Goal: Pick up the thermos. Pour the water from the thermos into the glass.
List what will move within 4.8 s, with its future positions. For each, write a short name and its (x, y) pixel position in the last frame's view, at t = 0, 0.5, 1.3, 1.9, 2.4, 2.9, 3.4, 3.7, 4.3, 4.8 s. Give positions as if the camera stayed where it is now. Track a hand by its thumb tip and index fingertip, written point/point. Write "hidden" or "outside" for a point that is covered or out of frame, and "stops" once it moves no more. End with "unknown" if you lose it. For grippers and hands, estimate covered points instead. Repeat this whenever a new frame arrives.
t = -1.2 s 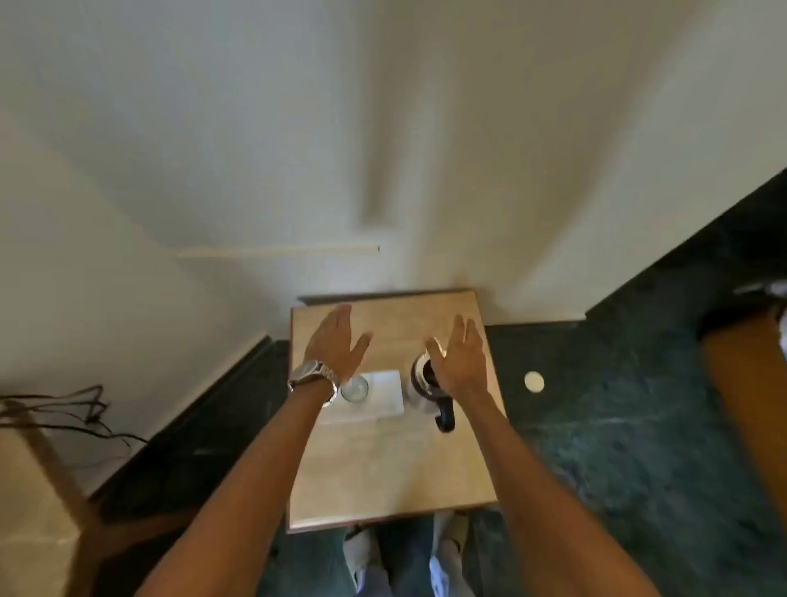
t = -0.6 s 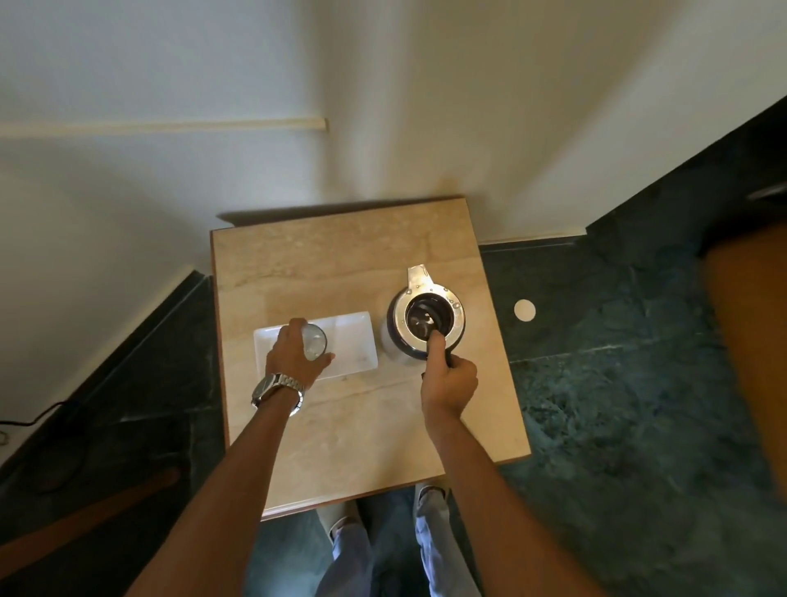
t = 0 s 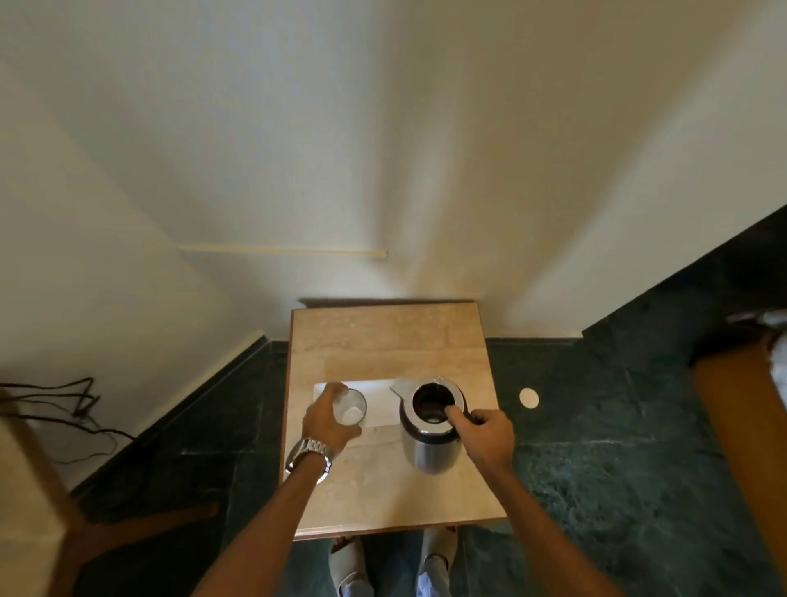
steel thermos with black handle: (432, 425) (424, 450) (459, 453) (462, 448) (465, 436) stops
clear drinking glass: (349, 407) (329, 433) (333, 446) stops
left hand: (364, 434)/(347, 392) (360, 456)/(334, 401) (371, 457)/(339, 403) (369, 456)/(340, 401) (370, 456)/(343, 399) (374, 461)/(346, 404) (371, 460)/(342, 405) (372, 456)/(342, 400) (375, 460)/(346, 402) (373, 464)/(347, 405)
right hand: (449, 412)/(468, 444) (429, 398)/(460, 421) (426, 387)/(469, 398) (411, 382)/(463, 383) (400, 376)/(458, 374) (392, 380)/(450, 367) (384, 380)/(439, 364) (383, 375)/(440, 358) (384, 377)/(439, 360) (379, 380)/(434, 363)

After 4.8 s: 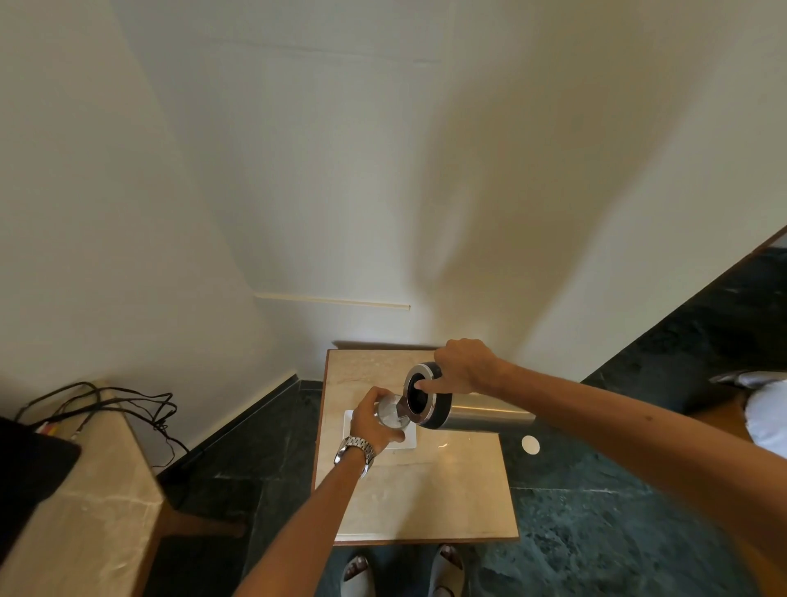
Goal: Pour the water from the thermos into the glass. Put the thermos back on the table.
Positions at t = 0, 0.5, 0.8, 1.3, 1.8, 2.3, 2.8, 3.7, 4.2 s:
steel thermos with black handle: (465, 406) (464, 407) (466, 406) (466, 402) (465, 405) (450, 396) (449, 398) (446, 410) (448, 411)
left hand: (409, 434)/(393, 398) (408, 431)/(392, 397) (411, 431)/(395, 398) (409, 426)/(392, 391) (403, 421)/(382, 391) (398, 420)/(376, 398) (398, 428)/(376, 410) (399, 433)/(374, 414) (401, 433)/(366, 408)
right hand: (416, 378)/(448, 373) (416, 378)/(448, 374) (418, 378)/(449, 373) (437, 371)/(470, 374) (482, 368)/(492, 404) (476, 391)/(465, 407) (474, 397)/(463, 409) (466, 427)/(450, 431) (469, 426)/(460, 431)

